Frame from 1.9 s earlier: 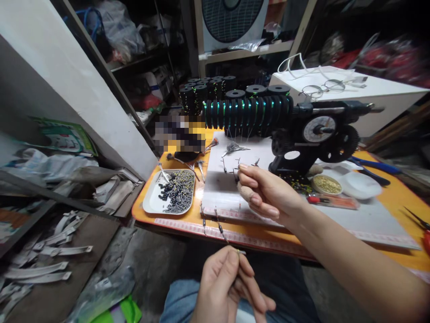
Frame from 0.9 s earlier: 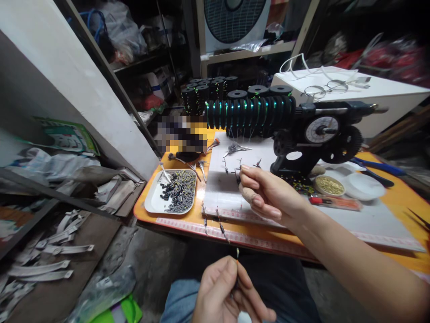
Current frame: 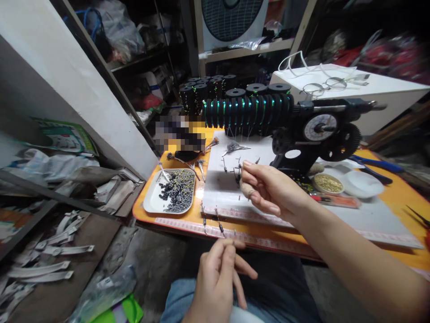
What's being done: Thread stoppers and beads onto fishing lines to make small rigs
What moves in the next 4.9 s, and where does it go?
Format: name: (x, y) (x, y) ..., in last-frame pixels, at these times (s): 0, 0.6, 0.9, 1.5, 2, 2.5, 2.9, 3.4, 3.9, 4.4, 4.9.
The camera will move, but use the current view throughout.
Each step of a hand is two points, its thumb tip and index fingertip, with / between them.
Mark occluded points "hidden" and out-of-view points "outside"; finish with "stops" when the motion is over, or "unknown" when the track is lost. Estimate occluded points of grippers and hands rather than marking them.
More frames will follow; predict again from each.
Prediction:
fishing line rig with black stoppers and beads: (236, 224) (239, 193) (242, 210) (247, 249) (237, 240) (237, 238) (219, 229) (216, 225) (213, 220) stops
fishing line rig with black stoppers and beads: hidden hidden hidden hidden hidden hidden hidden (237, 197) (248, 230) (249, 250) (248, 242)
left hand: (232, 243)/(242, 250) (243, 191)/(247, 200) (245, 209)/(250, 226) (243, 231)/(253, 248) (235, 226)/(241, 237) (236, 225)/(234, 237) (224, 229)/(215, 209) (231, 208)/(226, 184) (244, 235)/(261, 262) (241, 244)/(261, 277) (248, 243)/(264, 237)
right hand: (240, 164)/(253, 185) (243, 172)/(236, 182) (242, 164)/(255, 183) (242, 163)/(252, 182) (243, 163)/(251, 182) (240, 164)/(244, 184) (224, 146)/(219, 135) (236, 158)/(238, 182) (243, 162)/(257, 184) (243, 163)/(256, 185) (245, 167)/(244, 187)

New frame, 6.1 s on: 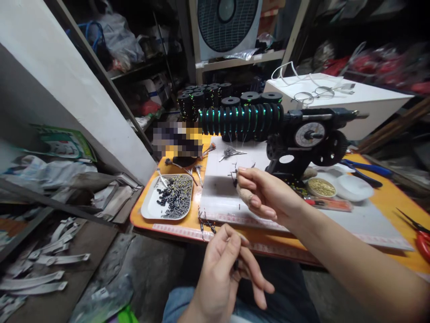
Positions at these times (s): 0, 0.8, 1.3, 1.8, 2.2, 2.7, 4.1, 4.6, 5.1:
fishing line rig with black stoppers and beads: (239, 251) (237, 255) (238, 254) (230, 224) (238, 203) (242, 250) (219, 253) stops
left hand: (234, 231)/(244, 247) (229, 246)/(240, 264) (228, 248)/(239, 266) (228, 230)/(232, 225) (240, 202)/(243, 212) (241, 233)/(249, 247) (212, 260)/(220, 257) (212, 260)/(218, 258) (215, 259)/(221, 256)
right hand: (237, 170)/(250, 189) (235, 172)/(249, 191) (236, 171)/(250, 190) (232, 177)/(225, 188) (236, 171)/(238, 190) (234, 171)/(245, 190) (223, 221)/(227, 229) (226, 217)/(229, 225) (226, 214)/(223, 220)

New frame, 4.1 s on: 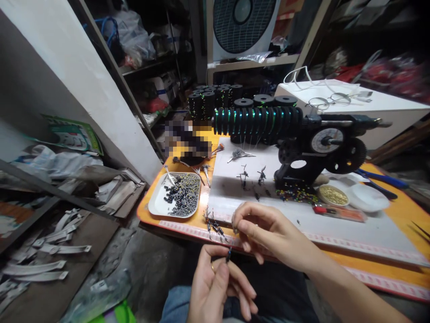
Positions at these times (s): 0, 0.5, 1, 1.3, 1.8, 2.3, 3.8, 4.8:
fishing line rig with black stoppers and beads: (229, 254) (229, 253) (231, 252) (224, 241) hidden hidden hidden hidden
fishing line rig with black stoppers and beads: hidden hidden hidden hidden (261, 193) (255, 226) (257, 204) (252, 264)
left hand: (222, 261)/(229, 259) (221, 261)/(227, 260) (225, 260)/(230, 258) (223, 250)/(222, 239) (245, 207)/(242, 183) (248, 229)/(261, 255) (255, 197)/(260, 209) (242, 235)/(260, 256)
right hand: (236, 222)/(238, 230) (239, 218)/(240, 227) (239, 216)/(233, 221) (245, 164)/(239, 153) (265, 155)/(257, 180) (256, 166)/(268, 188) (258, 172)/(247, 186) (252, 170)/(267, 191)

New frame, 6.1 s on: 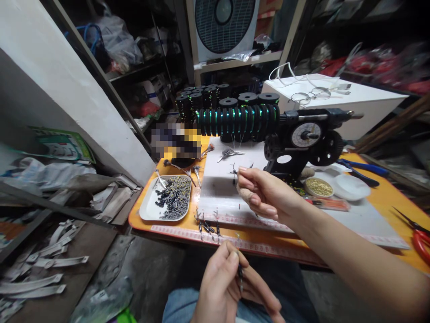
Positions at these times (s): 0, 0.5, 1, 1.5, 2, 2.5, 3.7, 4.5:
fishing line rig with black stoppers and beads: (240, 267) (229, 238) (235, 197) (245, 233) (246, 260) (234, 235) hidden hidden
fishing line rig with black stoppers and beads: hidden hidden hidden hidden hidden hidden (236, 202) (247, 235)
left hand: (229, 246)/(241, 267) (237, 238)/(235, 242) (239, 197)/(243, 201) (244, 221)/(248, 237) (241, 230)/(252, 248) (229, 223)/(234, 212) (235, 222)/(248, 250) (241, 233)/(257, 259)
right hand: (238, 169)/(250, 189) (237, 170)/(238, 188) (237, 173)/(231, 186) (237, 169)/(249, 187) (236, 170)/(247, 188) (238, 162)/(231, 158) (245, 167)/(264, 192) (243, 169)/(262, 193)

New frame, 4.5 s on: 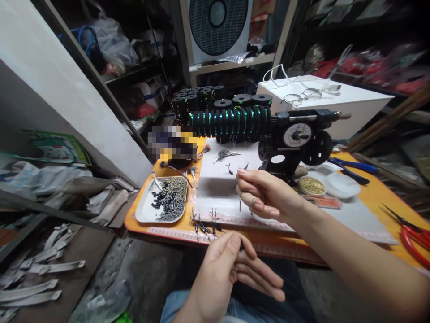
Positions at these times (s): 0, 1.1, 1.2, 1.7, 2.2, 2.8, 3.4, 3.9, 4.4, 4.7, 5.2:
fishing line rig with black stoppers and beads: (241, 235) (234, 199) (234, 195) (238, 204) (242, 245) (237, 248) (237, 254) (236, 271) (222, 258) (223, 269) (223, 275)
left hand: (235, 233)/(251, 258) (227, 211)/(236, 200) (226, 199)/(237, 193) (238, 204)/(246, 214) (237, 232)/(246, 250) (229, 240)/(244, 247) (227, 249)/(236, 265) (230, 256)/(236, 268) (221, 263)/(237, 259) (216, 273)/(225, 291) (215, 286)/(227, 296)
right hand: (236, 170)/(255, 193) (236, 176)/(226, 188) (236, 177)/(224, 189) (235, 174)/(241, 194) (236, 172)/(250, 191) (238, 170)/(250, 189) (240, 168)/(253, 185) (240, 167)/(253, 185) (225, 235)/(219, 242) (221, 263)/(222, 266) (221, 257)/(220, 268)

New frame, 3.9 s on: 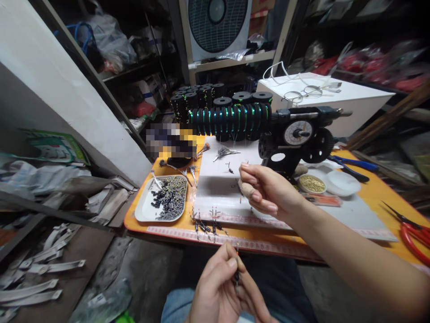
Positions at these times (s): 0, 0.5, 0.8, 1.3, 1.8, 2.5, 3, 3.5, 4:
fishing line rig with black stoppers and beads: (237, 269) (223, 256) (224, 267) (223, 274) (224, 276) (223, 274) (224, 274) (227, 283) (228, 280)
left hand: (231, 254)/(236, 266) (222, 261)/(238, 257) (217, 271)/(226, 289) (216, 285)/(227, 294) (219, 292)/(231, 263) (220, 292)/(232, 289) (219, 295)/(230, 303) (224, 295)/(242, 268) (222, 288)/(240, 270)
right hand: (240, 165)/(254, 183) (225, 234)/(219, 241) (222, 261)/(222, 265) (222, 256)/(221, 266) (226, 257)/(224, 266) (225, 247)/(223, 257) (227, 245)/(225, 254) (228, 274)/(225, 280) (226, 267)/(222, 276)

